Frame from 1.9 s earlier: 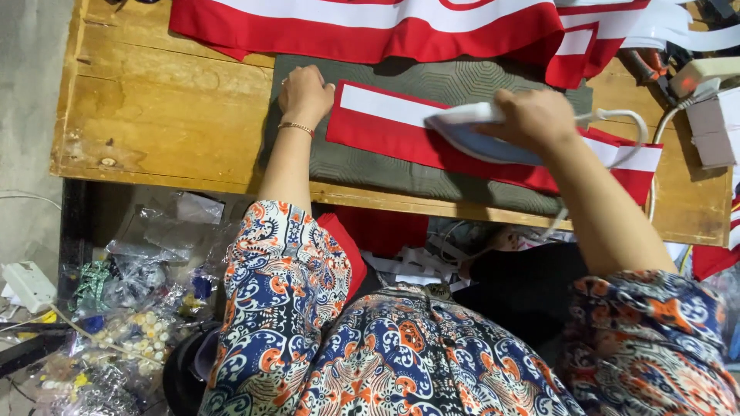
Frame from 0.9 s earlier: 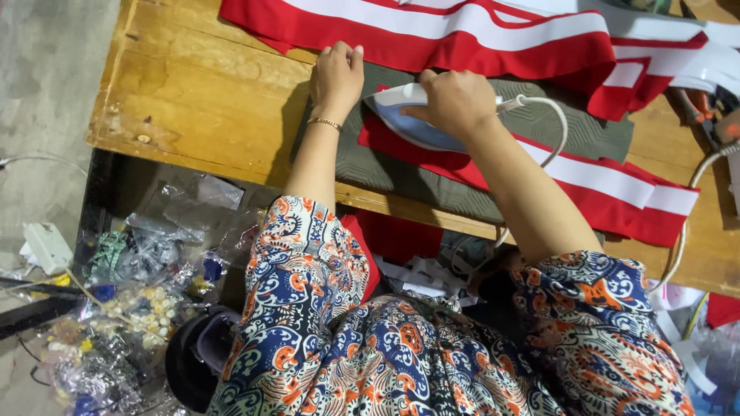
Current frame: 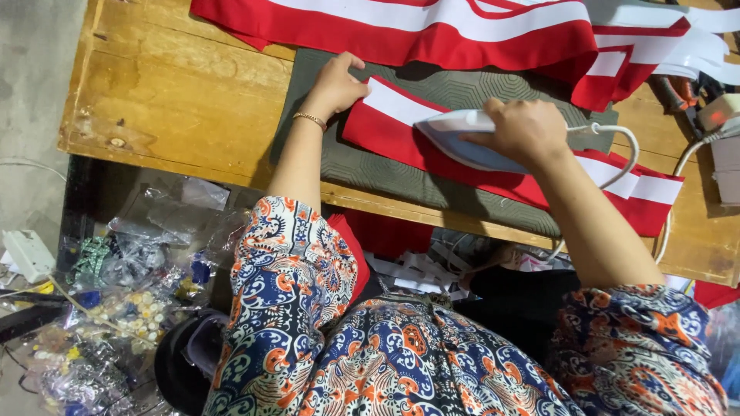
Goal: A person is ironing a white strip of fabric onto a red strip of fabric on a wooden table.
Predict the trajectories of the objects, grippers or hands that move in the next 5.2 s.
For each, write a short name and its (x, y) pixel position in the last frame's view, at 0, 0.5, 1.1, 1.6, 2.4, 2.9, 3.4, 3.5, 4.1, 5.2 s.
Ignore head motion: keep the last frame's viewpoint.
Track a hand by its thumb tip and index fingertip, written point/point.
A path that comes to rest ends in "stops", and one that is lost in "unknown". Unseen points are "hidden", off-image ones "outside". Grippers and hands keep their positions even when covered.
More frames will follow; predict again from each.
blue and white iron: (480, 139) (394, 103) (391, 107) (485, 139) (427, 129) (468, 137) (539, 157) (522, 153) (414, 112) (510, 154)
red fabric strip with white stripe: (509, 173) (521, 174) (521, 174) (521, 174) (521, 174) (521, 174) (523, 179) (522, 180) (529, 188) (529, 188)
left hand: (366, 89)/(363, 70) (337, 41)/(332, 31) (337, 38)/(336, 32) (373, 71)/(374, 67) (359, 62)/(356, 52) (372, 76)/(370, 72) (380, 90)/(380, 85) (377, 87)/(376, 80) (355, 50)/(352, 45) (379, 75)/(381, 69)
right hand: (464, 137)/(499, 117) (368, 93)/(401, 73) (360, 106)/(388, 81) (466, 127)/(501, 116) (405, 125)/(438, 103) (447, 129)/(481, 115) (528, 155)/(565, 138) (504, 150)/(540, 134) (384, 103)/(418, 84) (491, 145)/(524, 134)

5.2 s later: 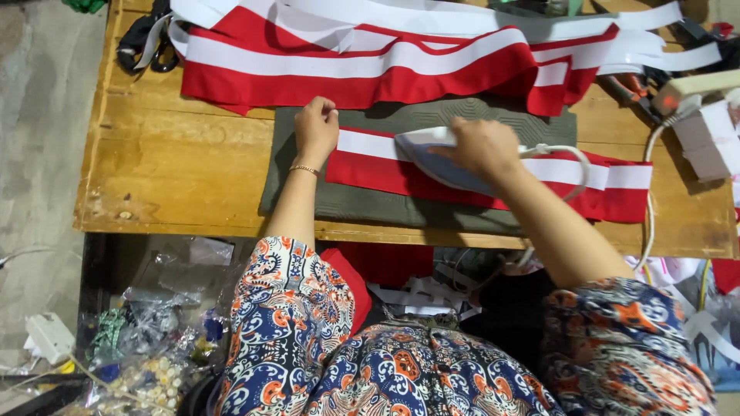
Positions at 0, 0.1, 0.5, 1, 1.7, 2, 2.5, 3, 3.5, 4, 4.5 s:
blue and white iron: (453, 158) (486, 160) (452, 159) (382, 150) (439, 162) (379, 145) (490, 157) (455, 149) (368, 139) (443, 148) (431, 144)
left hand: (333, 113)/(333, 107) (336, 119)/(336, 114) (329, 115)/(318, 94) (311, 116)/(297, 97) (319, 118)/(309, 97) (313, 115)/(302, 98) (342, 132)/(339, 128) (343, 130)/(339, 118) (308, 98)/(306, 94) (312, 113)/(316, 107) (322, 116)/(328, 110)
right hand: (434, 153)/(462, 139) (469, 155)/(498, 139) (435, 160)/(457, 140) (361, 155)/(378, 132) (420, 161)/(443, 142) (356, 144)/(376, 125) (473, 152)/(501, 137) (441, 148)/(465, 128) (339, 137)/(363, 115) (421, 141)/(451, 128) (410, 145)/(438, 120)

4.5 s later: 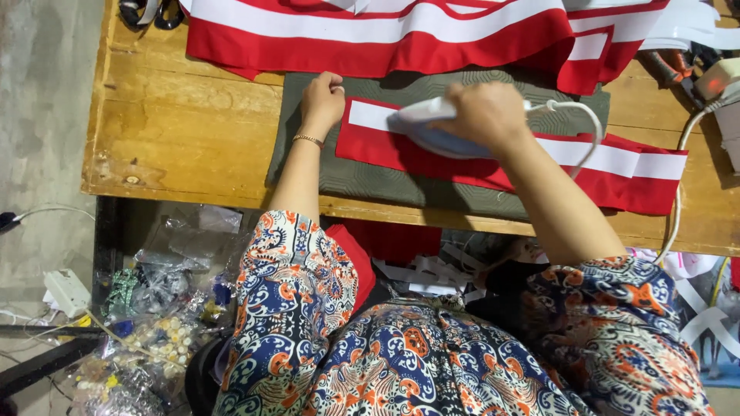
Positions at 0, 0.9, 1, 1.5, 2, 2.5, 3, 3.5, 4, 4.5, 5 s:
blue and white iron: (451, 127) (509, 138) (511, 135) (464, 137) (481, 135) (449, 128) (403, 123) (423, 131) (403, 124) (387, 119) (380, 106)
red fabric strip with white stripe: (503, 168) (511, 171) (512, 170) (536, 156) (521, 160) stops
left hand: (335, 89)/(341, 83) (353, 98)/(346, 91) (354, 103)/(348, 93) (354, 100)/(350, 98) (355, 96)/(350, 70) (350, 89)/(346, 65) (335, 70)/(328, 56) (330, 65)/(328, 53) (328, 59)/(325, 49) (325, 50)/(324, 39) (320, 51)/(321, 42)
right hand: (428, 127)/(461, 101) (493, 135)/(526, 116) (493, 133)/(529, 113) (442, 139)/(465, 115) (465, 131)/(486, 114) (429, 124)/(458, 107) (384, 124)/(406, 101) (399, 126)/(428, 104) (378, 122)/(401, 97) (362, 124)/(382, 91) (352, 106)/(376, 78)

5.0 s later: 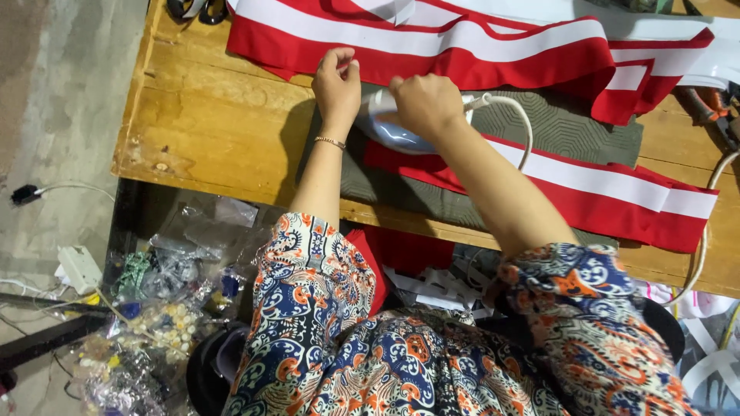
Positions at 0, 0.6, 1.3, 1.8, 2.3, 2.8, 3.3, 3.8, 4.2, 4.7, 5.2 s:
blue and white iron: (405, 120) (540, 161) (411, 128) (519, 159) (464, 150) (456, 149) (516, 155) (432, 143) (556, 161) (613, 133) (592, 132)
red fabric strip with white stripe: (539, 181) (539, 181) (539, 181) (539, 181) (539, 181) (539, 181) (539, 181) (539, 181) (544, 191) (528, 162) (506, 157)
left hand: (352, 63)/(354, 54) (393, 101)/(389, 91) (365, 77)/(365, 70) (384, 99)/(384, 91) (380, 92)/(383, 83) (373, 88)/(375, 78) (391, 97)/(392, 87) (365, 80)/(369, 76) (399, 106)/(399, 97) (339, 85)/(340, 81) (426, 113)/(420, 94)
right hand: (377, 118)/(403, 93) (521, 156)/(562, 143) (382, 123)/(407, 102) (501, 155)/(531, 138) (442, 148)/(474, 126) (432, 143)/(467, 125) (491, 148)/(533, 134) (407, 136)/(436, 118) (530, 145)/(575, 138) (618, 111)/(669, 121) (593, 116)/(647, 116)

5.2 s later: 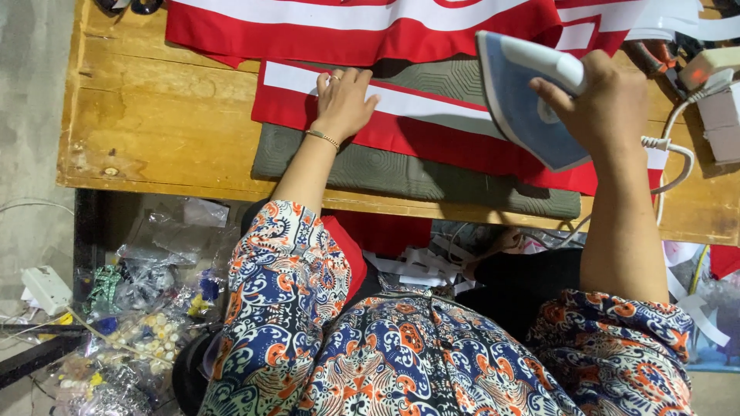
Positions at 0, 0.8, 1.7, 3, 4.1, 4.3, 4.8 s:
blue and white iron: (536, 99) (556, 74) (462, 130) (461, 129) (369, 101) (392, 118) (475, 128)
red fabric strip with white stripe: (457, 132) (454, 123) (433, 142) (450, 139) stops
left hand: (377, 95)/(369, 76) (398, 95)/(379, 98) (263, 98)/(257, 64) (329, 78)/(330, 63) (302, 59)/(305, 47) (307, 62)/(309, 50) (326, 97)/(328, 84)
right hand: (536, 83)/(585, 78) (557, 53)/(604, 61) (442, 127)/(478, 108) (443, 125)/(475, 109) (341, 96)/(370, 75) (374, 117)/(399, 88) (446, 121)/(492, 106)

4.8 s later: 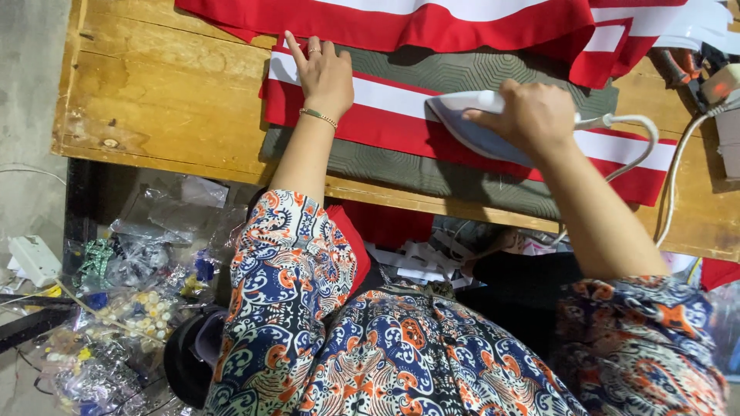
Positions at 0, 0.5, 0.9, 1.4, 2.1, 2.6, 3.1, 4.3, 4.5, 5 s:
blue and white iron: (493, 126) (391, 103) (477, 122) (498, 121) (554, 131) (545, 131) (475, 118) (472, 119) (480, 99) (482, 100)
red fabric strip with white stripe: (465, 141) (465, 141) (465, 141) (465, 141) (465, 141) (460, 117) (453, 134) (414, 109) stops
left hand: (337, 79)/(341, 66) (296, 45)/(308, 34) (341, 60)/(332, 62) (337, 61)/(328, 66) (325, 56)/(323, 63) (367, 76)/(368, 56) (366, 78)/(357, 73) (348, 68)/(350, 57) (349, 76)/(352, 63) (355, 71)/(351, 62)
right hand: (464, 116)/(513, 103) (359, 102)/(398, 79) (450, 113)/(491, 104) (468, 118)/(510, 104) (527, 114)/(576, 111) (522, 121)/(573, 112) (454, 117)/(484, 96) (454, 115)/(483, 97) (458, 94)/(487, 82) (460, 94)/(491, 79)

